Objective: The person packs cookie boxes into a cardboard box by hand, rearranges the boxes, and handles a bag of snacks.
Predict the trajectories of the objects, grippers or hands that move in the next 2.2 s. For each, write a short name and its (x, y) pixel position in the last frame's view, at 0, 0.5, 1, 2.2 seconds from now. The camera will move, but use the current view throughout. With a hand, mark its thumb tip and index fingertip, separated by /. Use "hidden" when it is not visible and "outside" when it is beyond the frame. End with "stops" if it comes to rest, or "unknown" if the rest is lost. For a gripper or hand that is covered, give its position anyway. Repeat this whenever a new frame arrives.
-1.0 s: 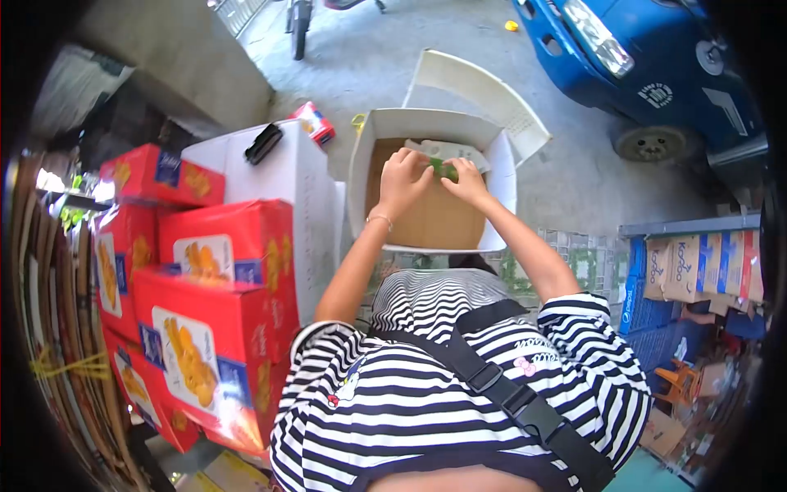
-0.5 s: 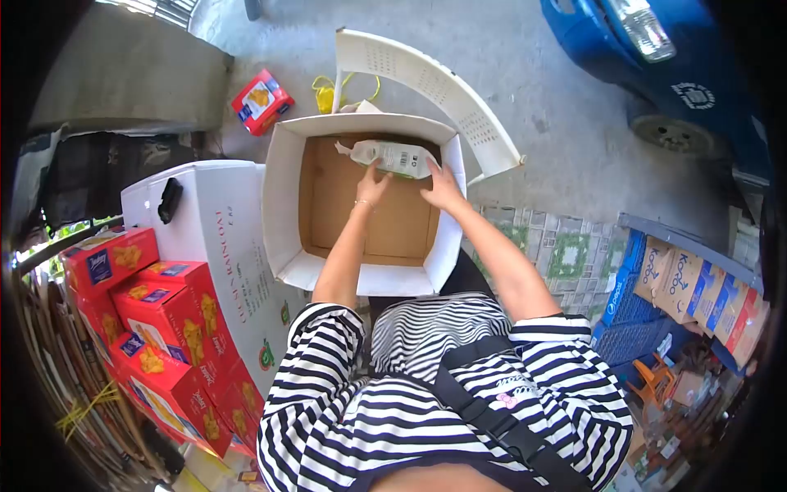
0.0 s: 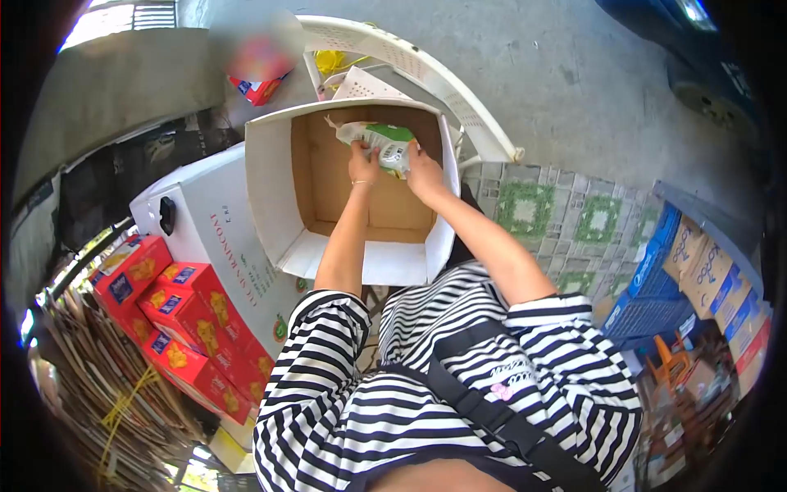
green and white snack bag: (380, 144) (378, 219) (270, 359) (272, 437)
left hand: (378, 148)/(364, 145) (368, 219)/(359, 217) (268, 343)/(265, 343) (282, 439)/(281, 441)
right hand: (411, 170)/(413, 147) (419, 249)/(413, 244) (296, 394)/(295, 392) (278, 437)/(269, 433)

